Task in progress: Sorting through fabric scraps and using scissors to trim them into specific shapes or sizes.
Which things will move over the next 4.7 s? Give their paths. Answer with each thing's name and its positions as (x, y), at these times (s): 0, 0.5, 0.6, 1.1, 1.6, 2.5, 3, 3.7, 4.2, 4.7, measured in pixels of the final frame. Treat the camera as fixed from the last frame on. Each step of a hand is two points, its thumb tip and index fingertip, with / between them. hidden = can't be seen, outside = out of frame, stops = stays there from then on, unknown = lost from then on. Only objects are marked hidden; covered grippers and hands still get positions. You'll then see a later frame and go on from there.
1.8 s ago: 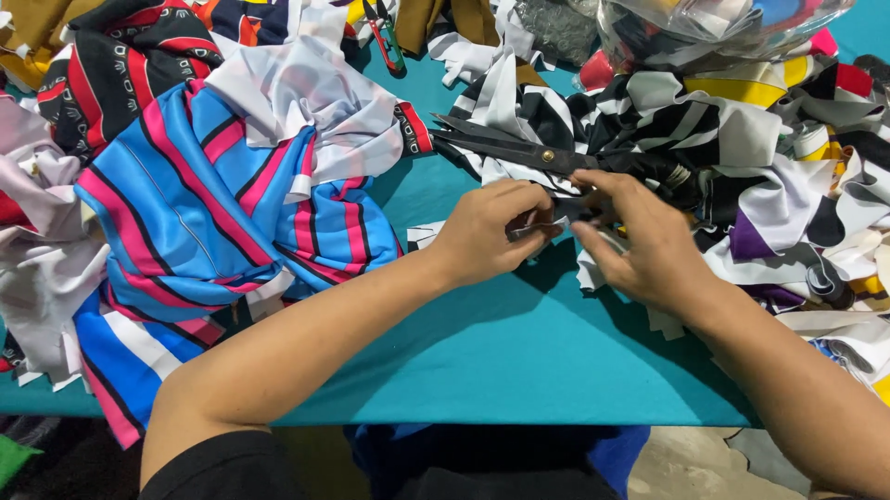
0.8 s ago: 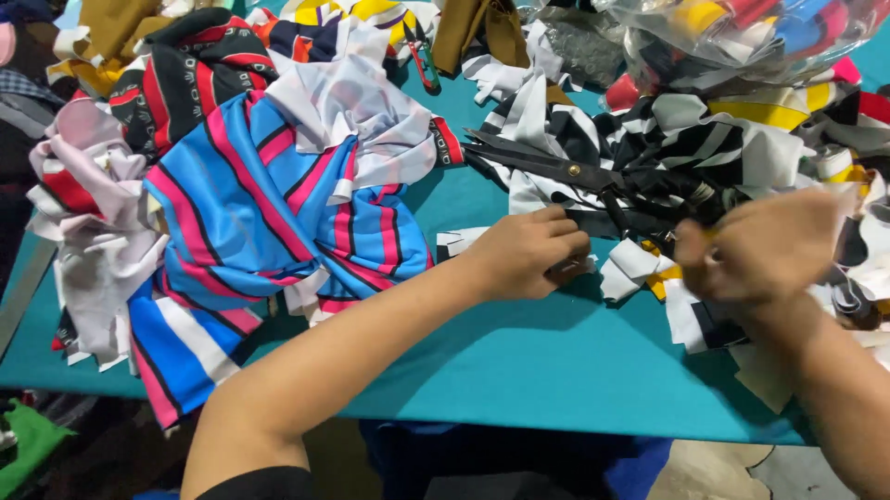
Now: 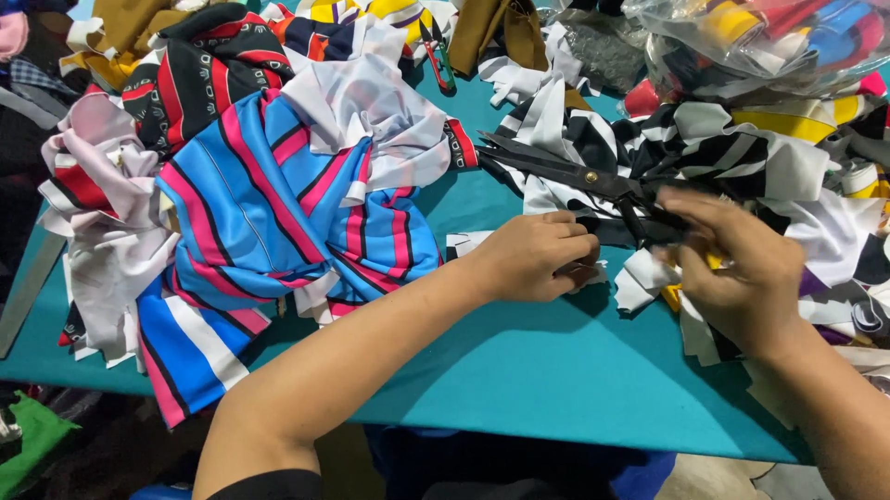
black fabric strip with white edges: (587, 274) (589, 275) (589, 276) (589, 272) (586, 253) (648, 217) (598, 235) (570, 256) (578, 254) (643, 229)
left hand: (592, 273)/(580, 262) (591, 272)/(581, 263) (592, 274)/(580, 263) (591, 267)/(584, 258) (601, 260)/(595, 255) (593, 241)/(579, 232) (501, 271)/(491, 269) outside (611, 389)/(540, 358) (670, 258)/(627, 265)
right hand: (683, 244)/(666, 221) (673, 234)/(695, 261) (656, 244)/(680, 237) (628, 263)/(641, 205) (609, 271)/(601, 254) (732, 182)/(732, 183) (738, 181)/(734, 175) (712, 218)/(684, 207) (688, 229)/(684, 203) (678, 232)/(675, 207)

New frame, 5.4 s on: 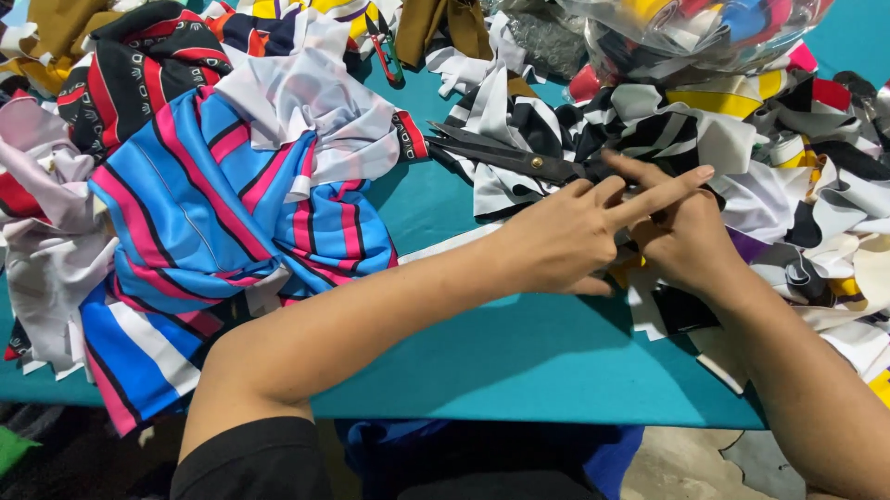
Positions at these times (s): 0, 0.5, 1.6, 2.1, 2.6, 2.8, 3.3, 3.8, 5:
black fabric strip with white edges: (466, 242) (491, 249) (536, 230) (552, 215) (537, 224) (540, 222) (547, 207) (544, 215) (575, 218)
left hand: (613, 290)/(592, 243) (586, 310)/(595, 270) (481, 289)/(506, 250) (451, 249)/(444, 239) (437, 237)/(419, 236) (433, 244)/(406, 241) (432, 241)/(399, 238) (433, 251)/(428, 247) (453, 283)/(460, 276)
right hand: (637, 221)/(608, 157) (589, 225)/(581, 170) (625, 189)/(622, 146) (669, 179)/(664, 162) (662, 193)/(660, 183) (669, 192)/(665, 177) (666, 168)/(668, 166) (666, 178)/(663, 162) (693, 171)/(685, 160)

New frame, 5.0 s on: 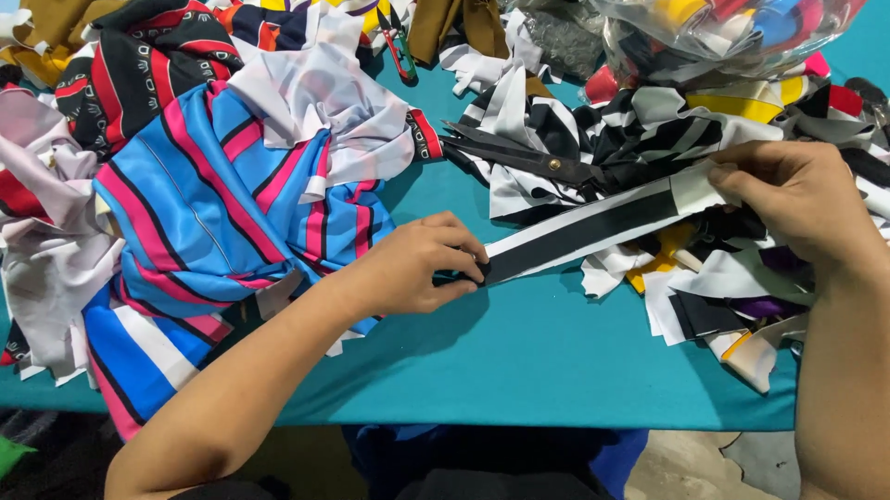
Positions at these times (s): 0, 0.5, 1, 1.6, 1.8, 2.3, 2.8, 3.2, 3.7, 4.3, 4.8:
black fabric strip with white edges: (598, 225) (545, 248) (485, 271) (523, 254) stops
left hand: (474, 290)/(482, 282) (471, 266)/(480, 259) (459, 250)/(470, 244) (485, 282)/(491, 261) (479, 277)/(485, 264) (479, 271)/(469, 263) (476, 260)/(470, 258) (474, 254)/(473, 236) (478, 261)/(483, 234) (479, 275)/(480, 249) (477, 252)/(478, 241)
right hand: (717, 179)/(708, 167) (619, 197)/(608, 195) (487, 252)/(481, 246) (547, 259)/(549, 217) (547, 261)/(553, 224) (560, 243)/(564, 230) (563, 237)/(571, 237) (576, 227)/(576, 220) (582, 224)/(614, 240) (584, 233)/(588, 233) (571, 232)/(573, 228)

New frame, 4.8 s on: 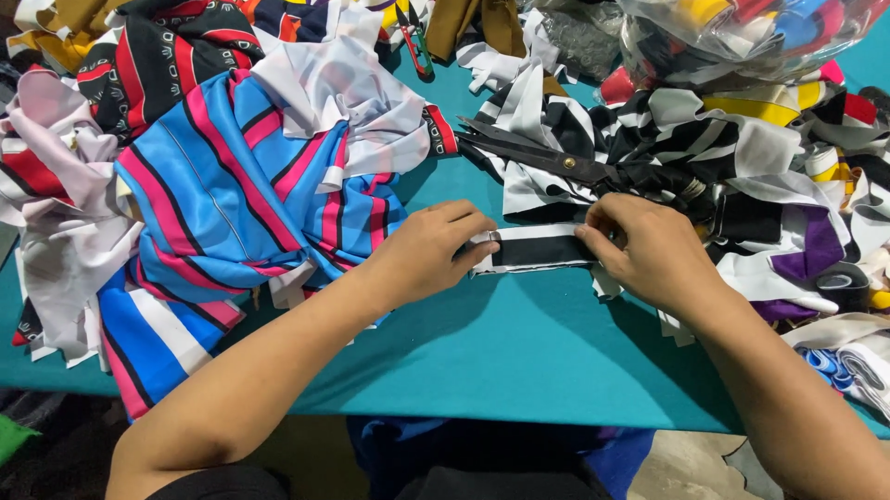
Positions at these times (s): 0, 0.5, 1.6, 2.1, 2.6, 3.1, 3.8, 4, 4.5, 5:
black fabric strip with white edges: (537, 249) (560, 245) (534, 258) (516, 271) (521, 276) (515, 262) (517, 261) (517, 269) (519, 272) (522, 264)
left hand: (490, 247)/(491, 235) (502, 281)/(517, 272) (509, 286)/(505, 283) (508, 254)/(485, 263) (500, 276)/(495, 266) (513, 279)/(522, 228) (507, 280)/(517, 238) (503, 281)/(505, 260) (517, 286)/(530, 241) (507, 268)/(509, 257)
right hand: (584, 230)/(585, 226) (597, 208)/(601, 198) (556, 232)/(567, 228) (530, 269)/(536, 260) (536, 260)/(547, 242) (536, 272)/(533, 255) (531, 276)/(518, 242) (531, 284)/(515, 259) (533, 284)/(521, 269) (533, 279)/(520, 255)

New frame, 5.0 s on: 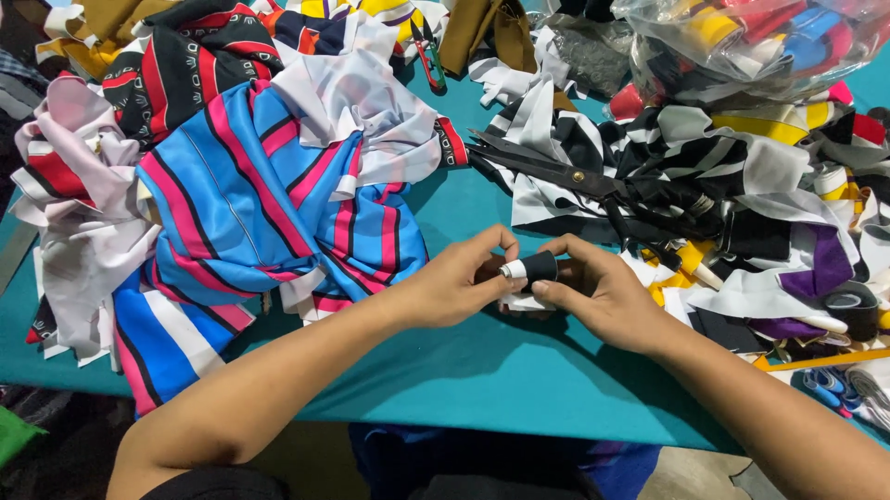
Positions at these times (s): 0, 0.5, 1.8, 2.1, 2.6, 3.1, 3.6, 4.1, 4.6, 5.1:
black fabric strip with white edges: (528, 274) (530, 285) outside hidden hidden hidden hidden hidden hidden hidden
clear plastic bag of fabric rolls: (754, 47) (754, 47) hidden (794, 51) (782, 49) (771, 47) stops
heap of mixed fabric scraps: (816, 262) (816, 262) (816, 262) (816, 262) (816, 262) (816, 262) (879, 290) outside (888, 282) outside
left hand: (514, 277)/(516, 266) (523, 301)/(522, 280) unknown
right hand: (539, 289)/(527, 265) (547, 290)/(530, 276) (886, 88)/outside unknown

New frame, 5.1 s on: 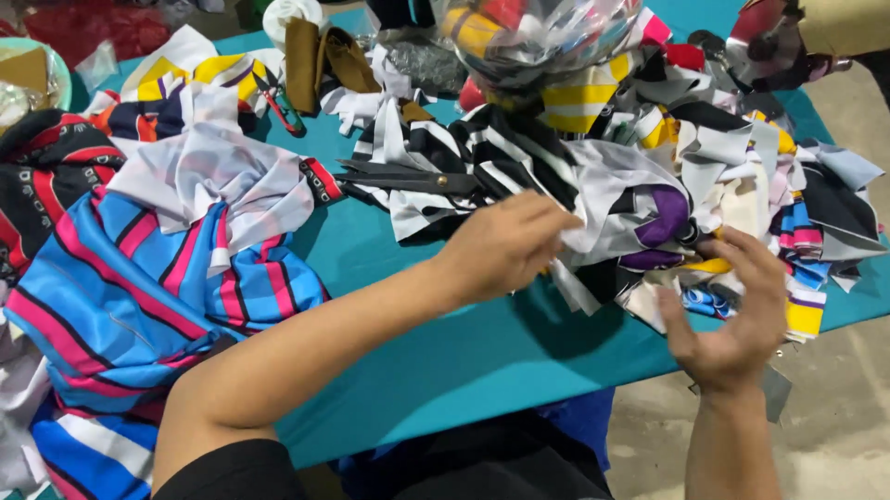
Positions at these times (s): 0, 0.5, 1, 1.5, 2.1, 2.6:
large black scissors: (442, 182) (442, 182) (421, 192) (415, 147) (509, 146) (536, 127)
black and white striped fabric: (501, 156) (501, 156) (501, 156) (441, 187) (400, 171) (429, 169)
heap of mixed fabric scraps: (674, 215) (645, 224) (553, 239) stops
left hand: (556, 238)/(577, 226) (453, 239)/(454, 214) (419, 215)/(408, 200) (415, 214)/(408, 208) (242, 136)/(206, 92) (400, 226)/(401, 238)
right hand: (666, 282)/(715, 247) (543, 242)/(520, 225) (460, 220)/(446, 198) (460, 183)/(456, 141) (529, 182)/(552, 145) (552, 174)/(568, 148)

